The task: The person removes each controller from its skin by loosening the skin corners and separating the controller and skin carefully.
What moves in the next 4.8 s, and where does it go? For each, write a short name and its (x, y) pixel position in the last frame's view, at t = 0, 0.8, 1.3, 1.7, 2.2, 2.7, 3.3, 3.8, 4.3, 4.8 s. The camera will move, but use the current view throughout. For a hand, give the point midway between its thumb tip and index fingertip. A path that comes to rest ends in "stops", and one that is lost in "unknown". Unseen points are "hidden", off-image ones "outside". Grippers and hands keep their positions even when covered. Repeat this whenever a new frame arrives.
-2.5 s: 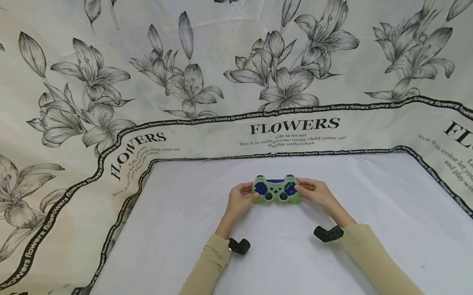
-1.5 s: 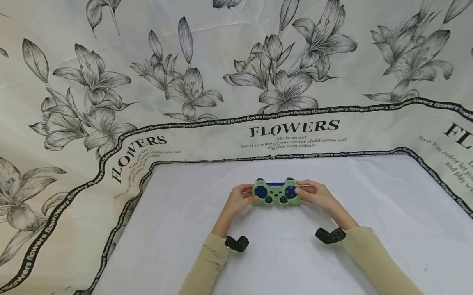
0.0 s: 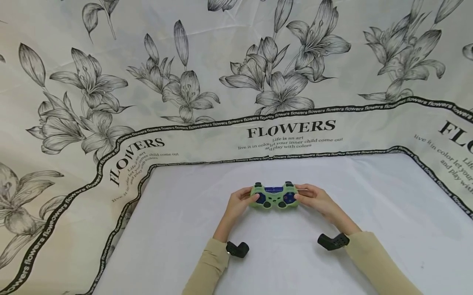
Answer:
right hand: (301, 190) (298, 184) (293, 182) (287, 187) (286, 190) stops

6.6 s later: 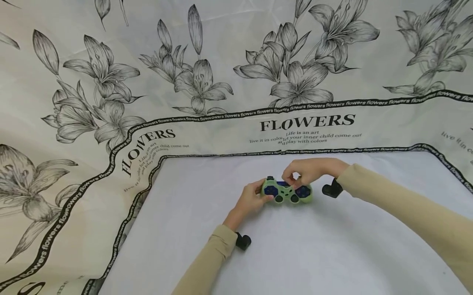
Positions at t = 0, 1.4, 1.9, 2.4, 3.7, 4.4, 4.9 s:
right hand: (301, 187) (304, 182) (305, 177) (307, 176) (314, 183) (316, 187) (317, 190)

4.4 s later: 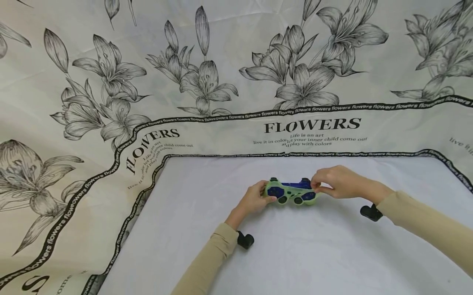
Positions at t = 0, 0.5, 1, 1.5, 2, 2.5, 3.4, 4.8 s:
right hand: (320, 191) (320, 194) (324, 197) (324, 202) (323, 203) (322, 205) (321, 203) (319, 201)

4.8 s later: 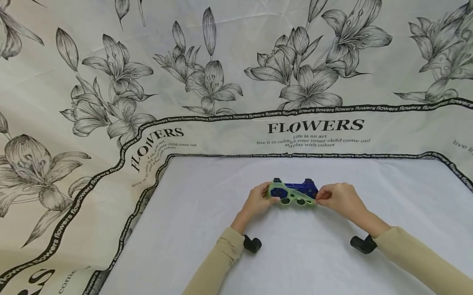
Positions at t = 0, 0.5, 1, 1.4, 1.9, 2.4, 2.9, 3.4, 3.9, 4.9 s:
left hand: (284, 190) (285, 190) (285, 191) (284, 191) (285, 191) (285, 193) (285, 192) (282, 188) (281, 183) (295, 182)
right hand: (322, 201) (323, 198) (319, 186) (316, 184) stops

